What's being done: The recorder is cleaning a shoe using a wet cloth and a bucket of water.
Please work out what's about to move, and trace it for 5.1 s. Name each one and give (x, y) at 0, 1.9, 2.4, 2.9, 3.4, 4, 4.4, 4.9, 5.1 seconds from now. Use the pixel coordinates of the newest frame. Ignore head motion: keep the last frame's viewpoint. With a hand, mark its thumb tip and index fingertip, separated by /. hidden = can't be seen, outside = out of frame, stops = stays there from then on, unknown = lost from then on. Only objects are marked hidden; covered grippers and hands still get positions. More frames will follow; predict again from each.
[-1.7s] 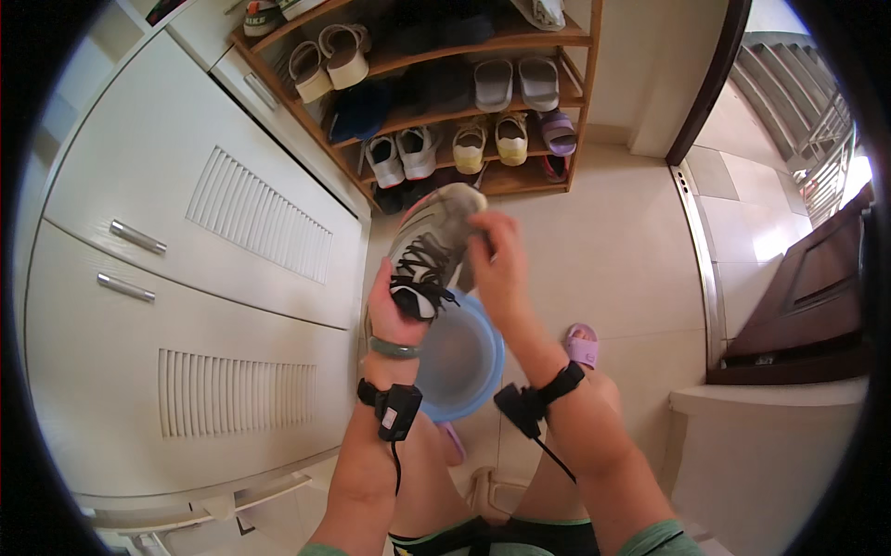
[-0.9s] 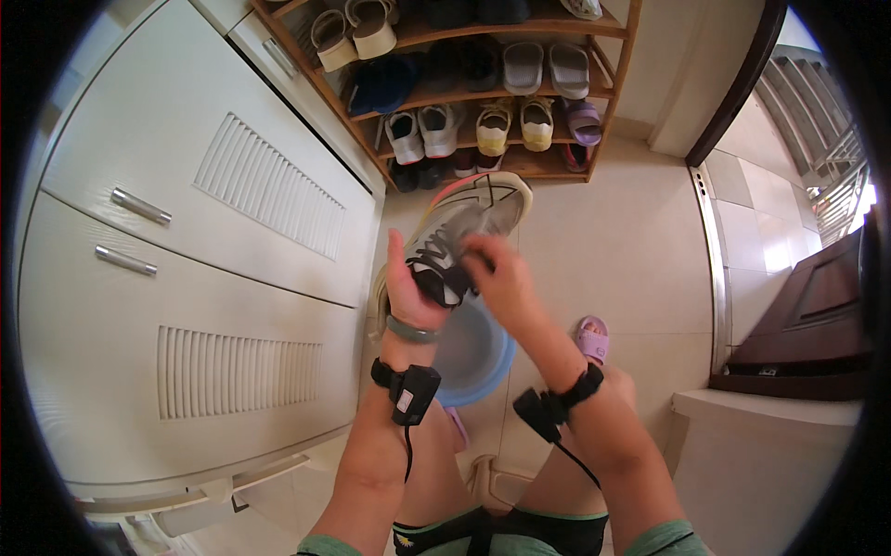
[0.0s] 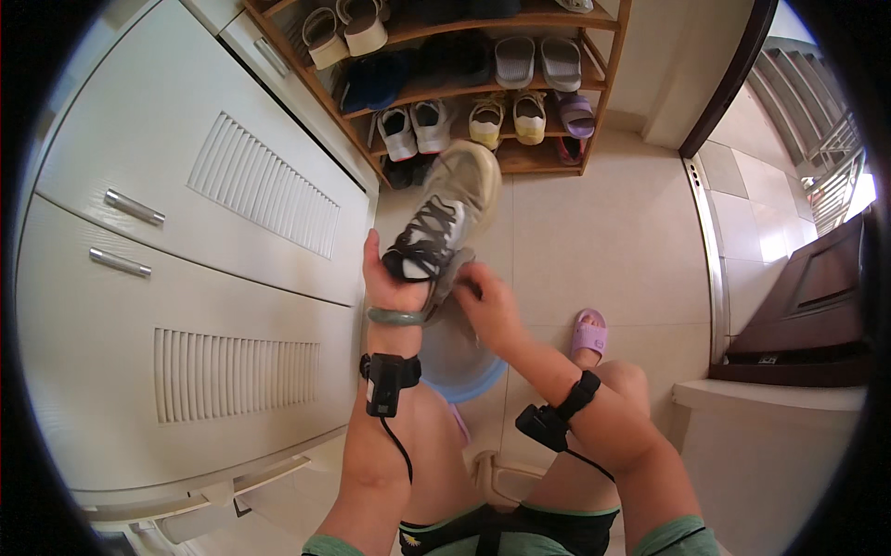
gray sneaker with black laces: (443, 227) (470, 251) (469, 244) (468, 257) (435, 224) (464, 226) (453, 235) (438, 224) (448, 219)
gray cleaning cloth: (450, 278) (478, 273) (540, 207) (492, 208) (478, 292) (495, 257) (492, 280) (509, 267) (488, 265)
left hand: (372, 225)/(420, 212) (447, 258)/(460, 254) (439, 244)/(449, 232) (453, 244)/(467, 237) (423, 228)/(429, 215) (435, 224)/(455, 216) (431, 230)/(444, 218) (411, 220)/(427, 207) (424, 220)/(439, 206)
right hand: (460, 287)/(458, 276) (494, 241)/(493, 234) (559, 191)/(562, 182) (505, 225)/(502, 215) (490, 314)/(485, 309) (497, 252)/(494, 230) (503, 284)/(496, 270) (521, 259)/(515, 243) (495, 260)/(490, 245)

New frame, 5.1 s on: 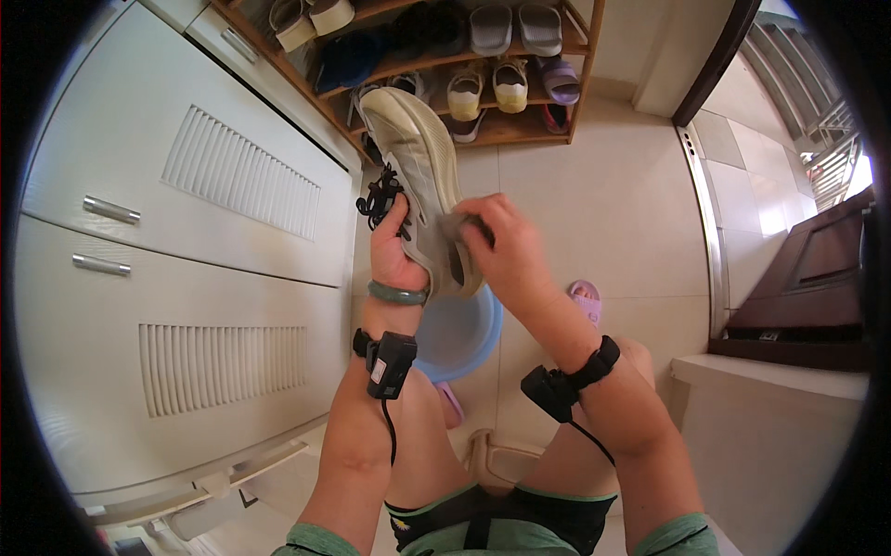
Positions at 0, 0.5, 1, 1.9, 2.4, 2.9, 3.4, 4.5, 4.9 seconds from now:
gray sneaker with black laces: (422, 192) (405, 196) (393, 199) (449, 184) (442, 207) (430, 221) (433, 224) (459, 241) (464, 254)
gray cleaning cloth: (462, 236) (470, 235) (474, 301) (465, 255) (459, 238) (455, 237) (459, 232) (537, 210) (486, 245)
left hand: (397, 194)/(412, 179) (377, 193)/(390, 178) (355, 199)/(368, 178) (433, 210)/(438, 194) (431, 222)/(436, 216) (424, 225)/(443, 220) (435, 228)/(450, 221) (434, 211)/(449, 198) (443, 213)/(462, 213)
right hand: (469, 231)/(464, 216) (470, 239)/(466, 221) (480, 279)/(472, 266) (470, 242)/(465, 222) (462, 232)/(466, 213) (454, 228)/(468, 227) (460, 223)/(473, 225) (551, 186)/(542, 198) (489, 235)/(499, 231)

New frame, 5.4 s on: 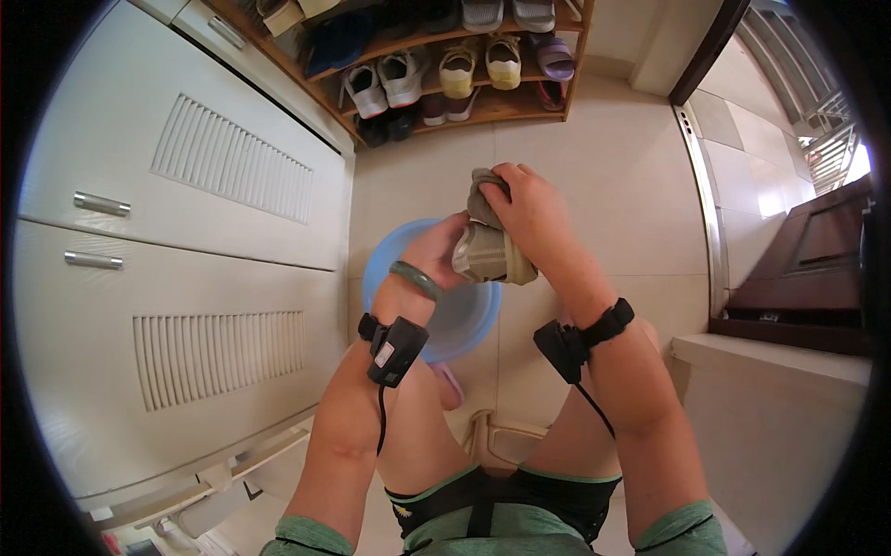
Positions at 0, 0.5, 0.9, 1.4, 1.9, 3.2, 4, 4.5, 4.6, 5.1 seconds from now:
gray sneaker with black laces: (491, 247) (414, 198) (410, 199) (410, 201) (396, 182) (451, 190) (420, 182) (426, 180) (434, 182) (411, 187)
gray cleaning cloth: (486, 195) (460, 189) (480, 216) (450, 189) (458, 225) (507, 211) (492, 193) (484, 235) (484, 211) (467, 200)
left hand: (472, 211)/(490, 213) (436, 185)/(459, 178) (412, 186)/(435, 176) (429, 182)/(442, 171) (450, 214)/(450, 194) (482, 191)/(490, 185) (452, 177)/(453, 169) (470, 238)/(471, 227) (477, 256)/(468, 255) (450, 225)/(450, 215)
right hand: (486, 185)/(494, 178) (481, 187)/(480, 167) (494, 222)/(490, 211) (468, 193)/(462, 166) (454, 190)/(448, 173) (524, 219)/(511, 203) (514, 200)/(508, 169) (478, 191)/(479, 157) (477, 179)/(485, 147) (478, 205)/(473, 185)

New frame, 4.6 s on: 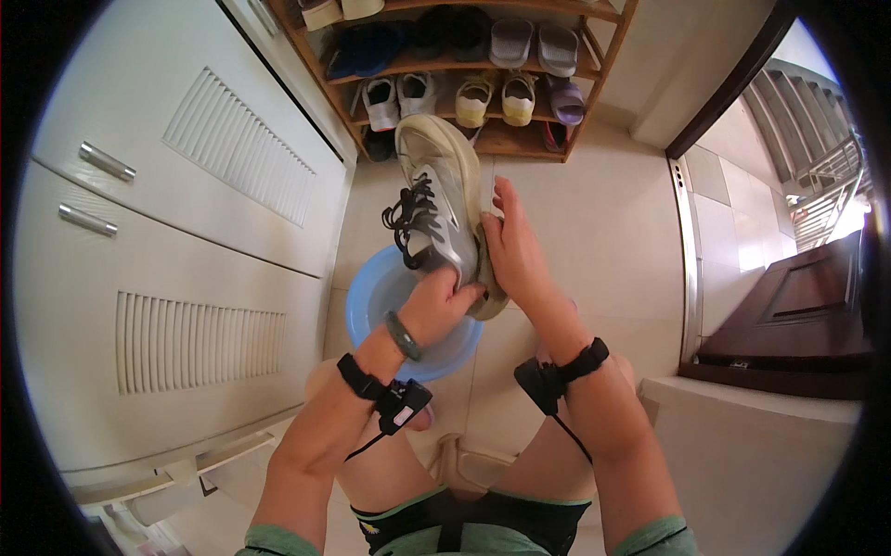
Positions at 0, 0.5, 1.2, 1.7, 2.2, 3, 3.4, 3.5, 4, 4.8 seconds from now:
gray sneaker with black laces: (445, 208) (424, 209) (443, 227) (445, 229) (441, 215) (452, 217) (477, 247) (471, 247) (465, 264) (472, 221)
gray cleaning cloth: (490, 243) (476, 230) (478, 274) (461, 235) (503, 252) (497, 242) (499, 225) (495, 231) (479, 230) (519, 227)
left hand: (476, 285)/(467, 282) (456, 252)/(456, 242) (407, 207)/(431, 201) (440, 213)/(458, 207) (419, 203)/(438, 192) (485, 251)/(486, 226) (476, 266)/(483, 239) (471, 256)/(479, 234) (450, 230)/(471, 226) (444, 203)/(469, 203)
right hand: (488, 212)/(499, 182) (486, 237)/(483, 217) (494, 270)/(483, 252) (489, 229)/(481, 200) (522, 253)/(516, 230) (511, 218)/(507, 209) (506, 210)/(500, 206) (500, 212)/(494, 204) (492, 242)/(483, 224) (518, 246)/(516, 231)

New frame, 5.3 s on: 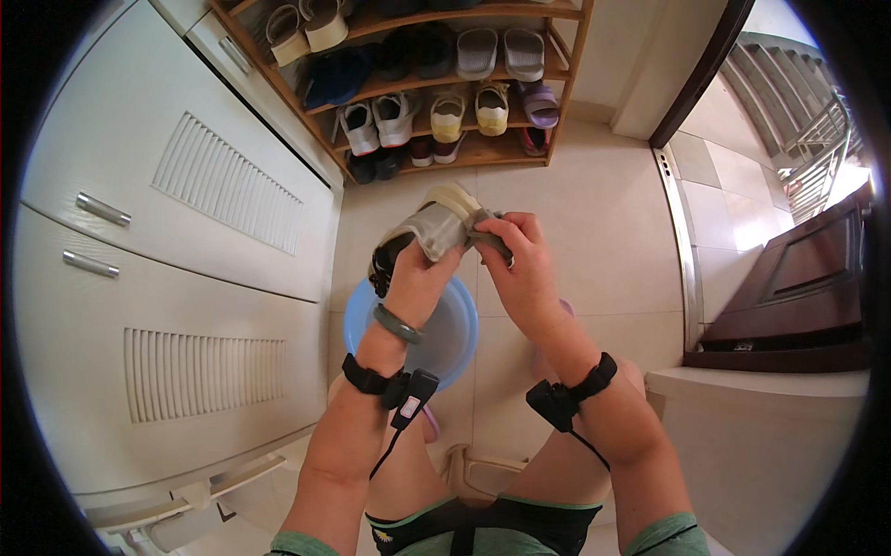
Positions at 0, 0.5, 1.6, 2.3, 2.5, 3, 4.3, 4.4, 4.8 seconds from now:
gray sneaker with black laces: (429, 234) (436, 281) (461, 323) (433, 310) (436, 306) (444, 314) (459, 319) (455, 317) (432, 277)
gray cleaning cloth: (489, 234) (455, 239) (467, 254) (458, 328) (466, 334) (478, 313) (504, 219) (496, 214) (469, 237)
left hand: (460, 247)/(461, 232) (431, 231)/(441, 239) (423, 235)/(442, 233) (407, 230)/(428, 227) (404, 225)/(428, 221) (415, 231)/(439, 227) (430, 241)/(454, 241) (428, 243)/(451, 243) (468, 275)/(466, 243)
right hand: (487, 245)/(487, 225) (469, 240)/(463, 218) (467, 256)/(465, 247) (462, 326)/(457, 315) (474, 342)/(467, 327) (483, 309)/(479, 291) (531, 207)/(512, 193) (528, 212)/(513, 190) (486, 245)/(479, 214)

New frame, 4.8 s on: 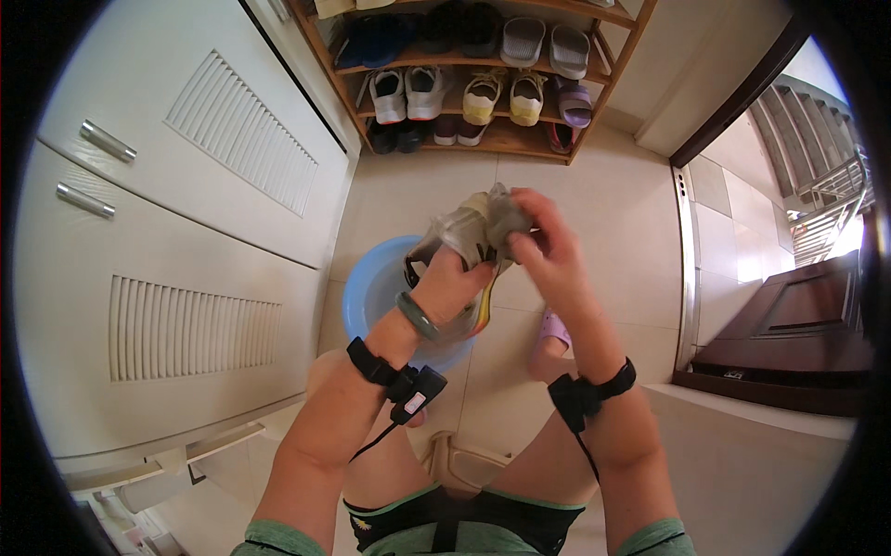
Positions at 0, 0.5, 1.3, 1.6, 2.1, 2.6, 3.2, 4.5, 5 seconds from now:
gray sneaker with black laces: (459, 257) (468, 281) (493, 257) (461, 247) (490, 250) (481, 290) (463, 258) (492, 314) (479, 311)
gray cleaning cloth: (507, 222) (491, 228) (556, 222) (517, 217) (546, 210) (497, 208) (498, 245) (519, 267) (496, 282)
left hand: (499, 261)/(499, 228) (503, 287)/(509, 262) (512, 271)/(515, 260) (520, 279)/(521, 247) (509, 262)/(508, 248) (471, 207)/(482, 213) (455, 199)/(461, 193) (475, 222)/(500, 225) (472, 226)/(495, 229)
right hand: (524, 233)/(521, 200) (498, 231)/(490, 212) (563, 206)/(561, 191) (516, 223)/(518, 204) (554, 195)/(560, 182) (498, 229)/(499, 209) (497, 258)/(495, 237) (518, 271)/(514, 252) (504, 289)/(502, 274)

